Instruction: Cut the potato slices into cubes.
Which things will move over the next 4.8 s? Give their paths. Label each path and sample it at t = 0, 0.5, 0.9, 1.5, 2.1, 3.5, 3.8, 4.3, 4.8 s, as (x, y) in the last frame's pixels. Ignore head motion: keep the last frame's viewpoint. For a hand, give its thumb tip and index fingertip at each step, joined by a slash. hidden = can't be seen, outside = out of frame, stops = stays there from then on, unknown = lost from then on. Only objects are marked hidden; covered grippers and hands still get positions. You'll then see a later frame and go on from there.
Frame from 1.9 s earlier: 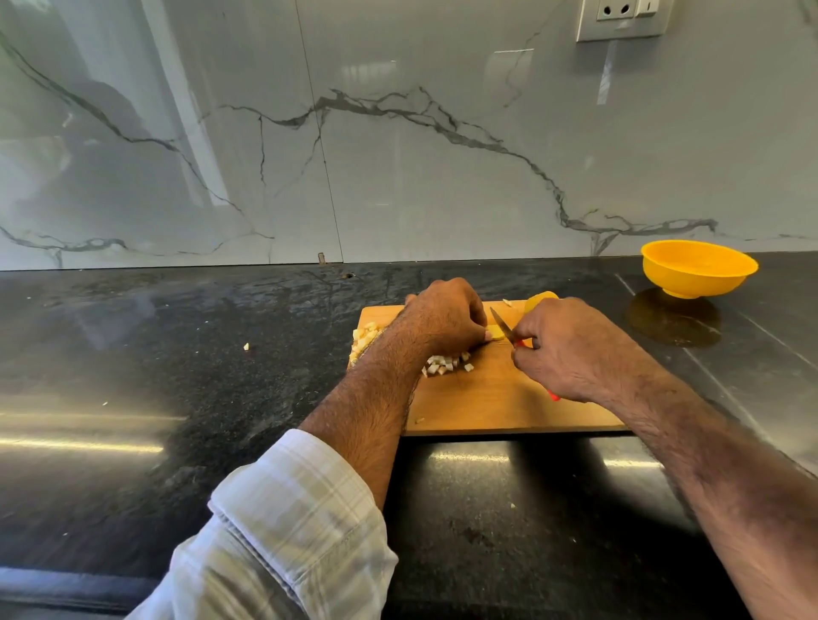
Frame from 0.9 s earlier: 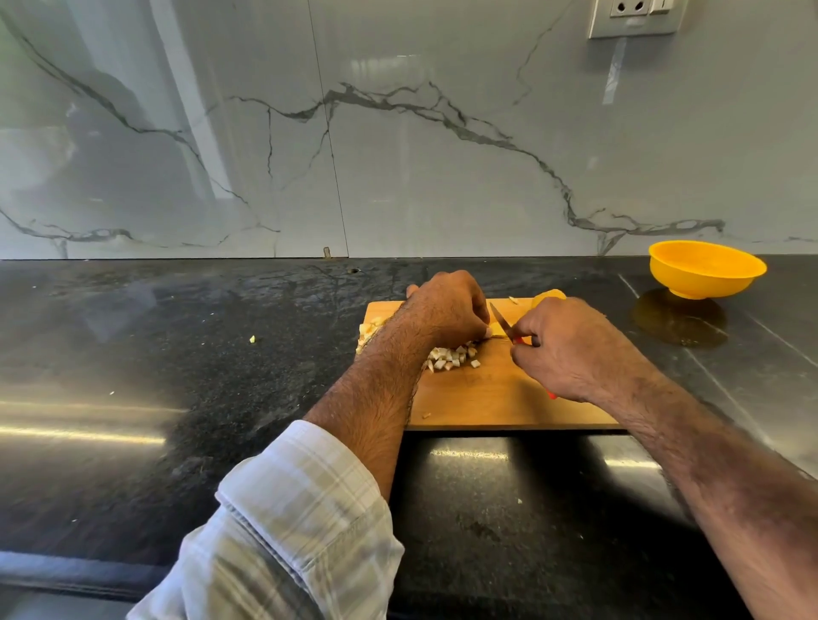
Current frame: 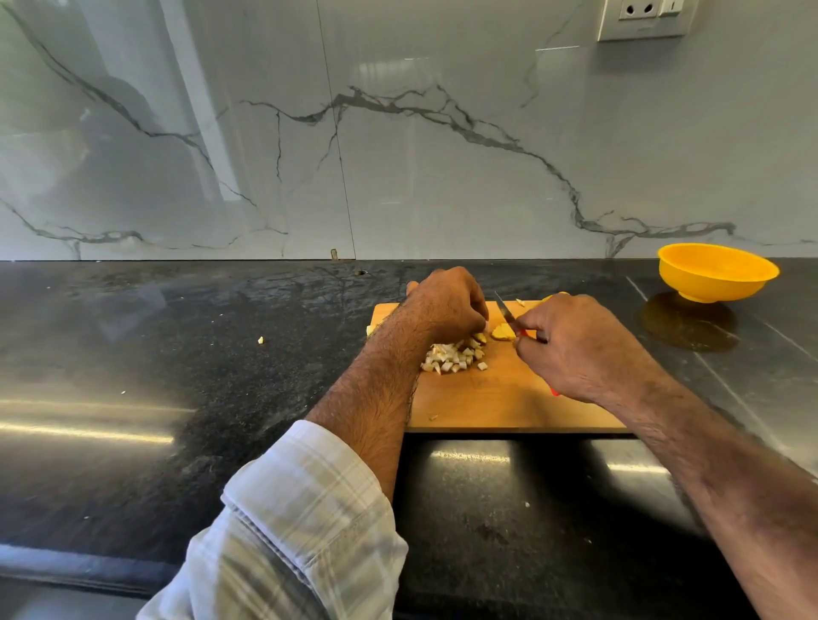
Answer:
small knife with red handle: (523, 335) (520, 351) (520, 337) (512, 357) (551, 319) (606, 300) (603, 303) (603, 303) (593, 308)
yellow potato slice: (502, 331) (504, 331) (501, 331) (470, 340) (472, 343) hidden hidden hidden hidden
round yellow potato slice: hidden hidden hidden hidden hidden (551, 312) (552, 311) (550, 310) (532, 294)
left hand: (485, 321)/(484, 319) (491, 329)/(493, 329) (485, 318)/(486, 319) (470, 289)/(469, 294) (482, 301)/(478, 304) (565, 327)/(553, 300) (567, 325)/(553, 299) (560, 318)/(551, 303) (524, 308)/(527, 284)
right hand: (516, 334)/(521, 341) (513, 355)/(514, 345) (518, 338)/(519, 339) (511, 356)/(498, 337) (547, 320)/(540, 312) (610, 288)/(609, 296) (606, 291)/(605, 299) (602, 292)/(604, 298) (593, 297)/(594, 303)

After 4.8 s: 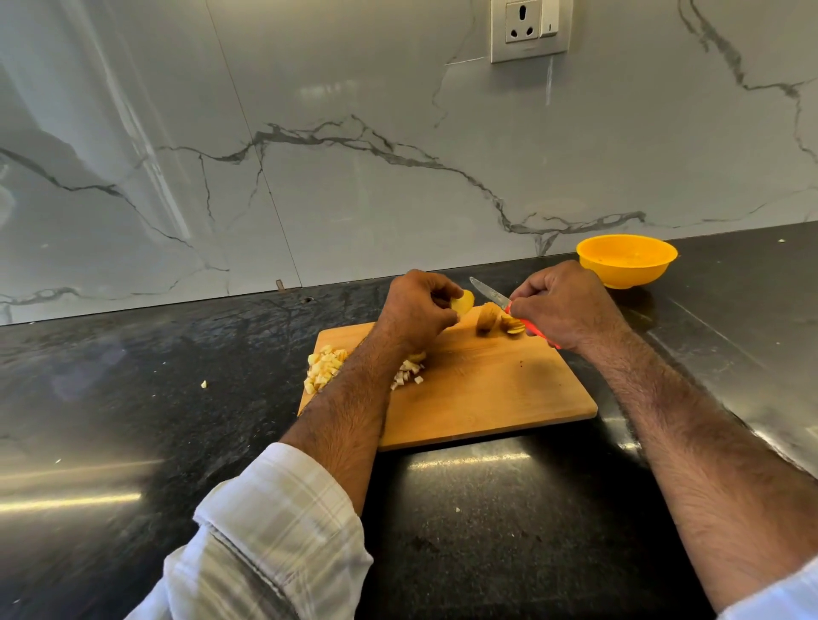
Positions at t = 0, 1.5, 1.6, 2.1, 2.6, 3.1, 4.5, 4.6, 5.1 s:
small knife with red handle: (513, 311) (472, 356) (470, 353) (467, 358) (468, 342) (460, 360) (476, 347) (473, 344) (470, 355)
round yellow potato slice: (461, 303) (449, 343) stops
left hand: (456, 317)/(456, 294) (441, 343)/(443, 335) (440, 342)/(442, 336) (441, 344)/(443, 338) (435, 344)/(437, 338) (436, 346)/(439, 344) (454, 340)/(439, 331) (449, 338)/(439, 331) (446, 342)/(443, 333)
right hand: (511, 301)/(513, 306) (468, 358)/(460, 346) (467, 356)/(461, 341) (466, 363)/(460, 352) (461, 345)/(458, 335) (457, 364)/(456, 358) (468, 353)/(466, 338) (467, 349)/(463, 335) (464, 358)/(458, 344)

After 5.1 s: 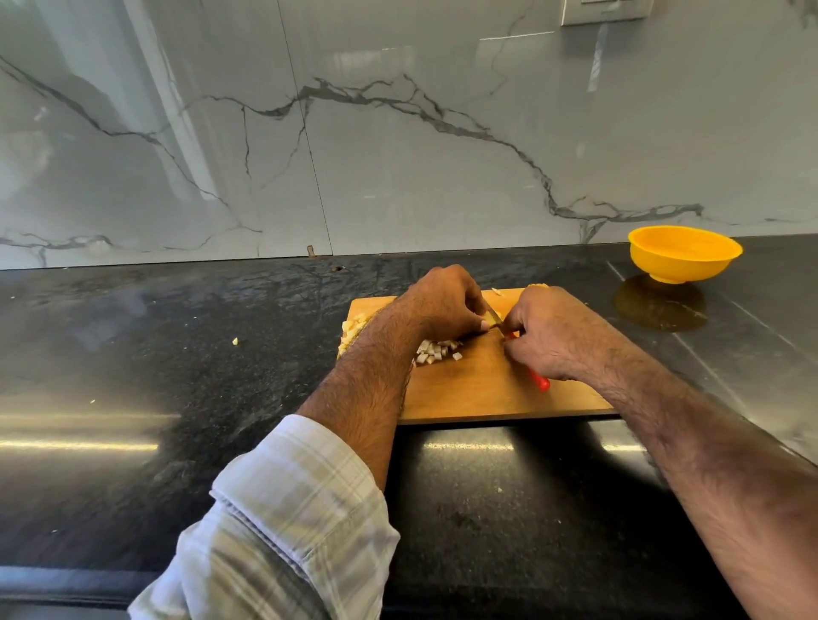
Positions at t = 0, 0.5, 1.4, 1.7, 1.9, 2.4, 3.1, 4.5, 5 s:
small knife with red handle: (513, 336) (507, 336) (500, 340) (496, 338) (500, 326) (492, 340) (516, 337) (573, 287) (571, 283)
left hand: (485, 321)/(482, 312) (479, 323)/(475, 315) (475, 323)/(470, 319) (474, 325)/(469, 322) (467, 319)/(466, 317) (463, 318)/(466, 320) (458, 288)/(453, 290) (529, 313)/(513, 282) (533, 312)/(532, 274)
right hand: (507, 338)/(499, 325) (500, 337)/(494, 325) (493, 344)/(490, 331) (488, 341)/(485, 324) (496, 329)/(495, 321) (484, 343)/(481, 326) (510, 338)/(502, 319) (564, 275)/(569, 266) (566, 270)/(571, 263)

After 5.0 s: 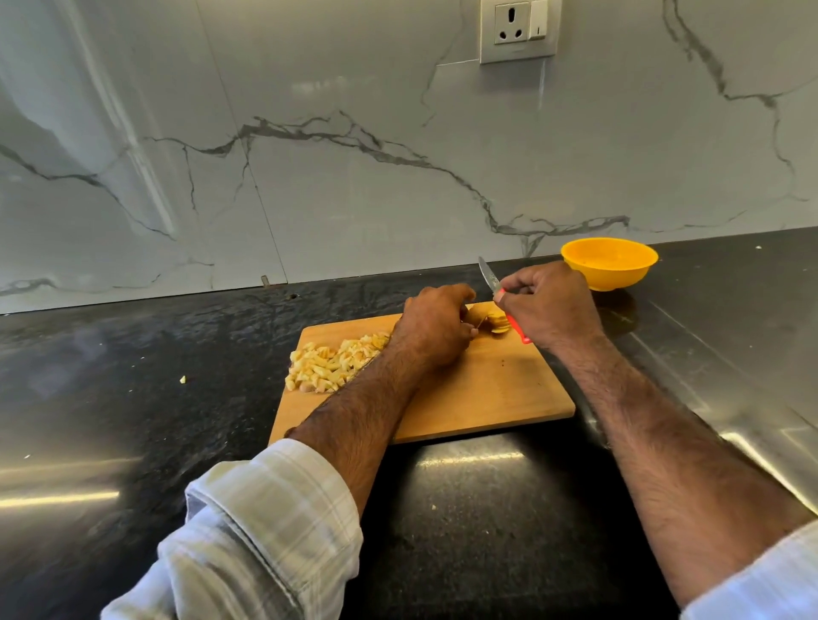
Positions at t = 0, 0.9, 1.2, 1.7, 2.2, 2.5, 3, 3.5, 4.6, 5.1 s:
small knife with red handle: (504, 299) (504, 317) (504, 316) (483, 314) (469, 339) (471, 339) (459, 341) (470, 343) (478, 333) (456, 341)
round yellow potato slice: (476, 316) (476, 321) (473, 319) (463, 314) (444, 309) (442, 330) (441, 335) (443, 336) (442, 338) (396, 288)
left hand: (474, 328)/(471, 292) (463, 325)/(466, 280) (463, 326)/(472, 289) (452, 317)/(455, 310) (439, 319)/(444, 316) (435, 329)/(437, 319) (434, 336)/(434, 313) (441, 337)/(432, 331) (445, 342)/(432, 320) (392, 281)/(385, 276)
right hand: (497, 288)/(502, 281) (500, 306)/(506, 295) (497, 307)/(505, 295) (474, 303)/(484, 290) (462, 344)/(470, 336) (465, 340)/(472, 327) (438, 352)/(456, 328) (467, 352)/(465, 334) (471, 348)/(480, 325) (451, 353)/(451, 331)

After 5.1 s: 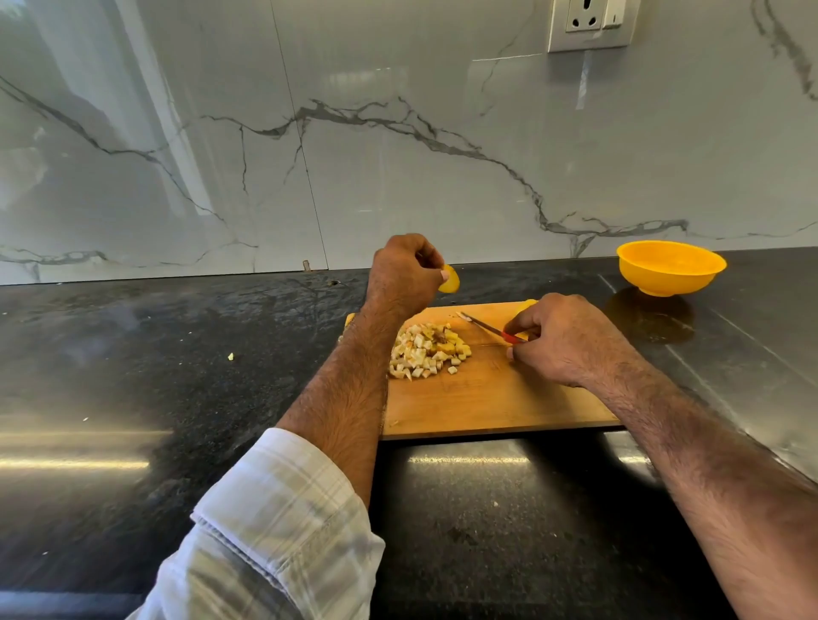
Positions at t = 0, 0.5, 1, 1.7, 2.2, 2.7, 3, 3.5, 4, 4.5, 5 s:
small knife with red handle: (510, 337) (516, 331) (524, 321) (518, 344) (511, 350) (507, 342) (503, 348) (501, 349) (499, 349) stops
round yellow potato slice: (449, 279) (443, 278) (456, 291) (485, 333) (487, 334) (486, 334) (486, 336) (486, 336) (483, 335) stops
left hand: (445, 272)/(438, 266) (438, 269)/(432, 262) (447, 277)/(450, 272) (480, 335)/(479, 324) (480, 334)/(479, 326) (478, 335)/(479, 328) (480, 336)/(480, 329) (478, 336)/(480, 330) (476, 335)/(475, 330) (468, 331)/(470, 328) (454, 328)/(465, 332)
right hand: (505, 349)/(504, 326) (514, 335)/(511, 319) (521, 321)/(524, 317) (513, 351)/(511, 325) (508, 353)/(504, 344) (504, 346)/(503, 340) (501, 350)/(499, 341) (497, 354)/(495, 349) (496, 353)/(492, 352) (492, 355)/(490, 345) (490, 355)/(487, 353)

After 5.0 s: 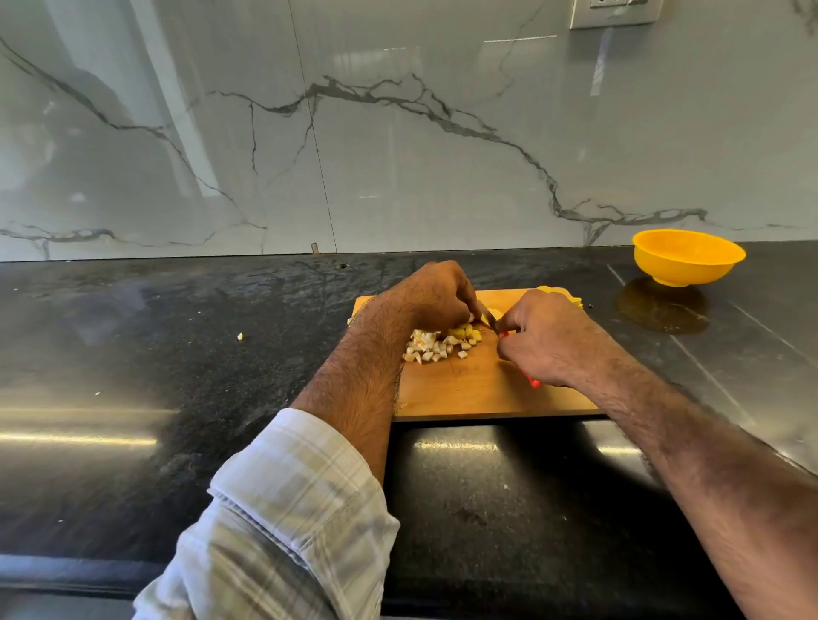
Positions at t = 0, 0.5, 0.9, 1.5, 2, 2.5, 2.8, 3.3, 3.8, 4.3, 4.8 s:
small knife with red handle: (505, 335) (529, 307) (546, 326) (539, 325) (528, 336) (527, 327) (527, 326) (514, 328) (513, 331) (506, 329) (505, 332)
left hand: (464, 313)/(476, 317) (480, 312)/(480, 312) (511, 319)/(497, 303) (496, 315)/(496, 304) (491, 311)/(496, 305) (490, 312)/(490, 304) (494, 315)/(488, 304) (491, 318)/(489, 309) (484, 315)/(480, 309) stops
right hand: (501, 340)/(497, 338) (521, 314)/(516, 295) (541, 335)/(538, 318) (533, 333)/(530, 324) (524, 342)/(521, 333) (528, 333)/(525, 333) (524, 331)/(519, 327) (512, 331)/(517, 337) (510, 335)/(508, 331) (505, 336)/(505, 332) (504, 339)/(509, 340)

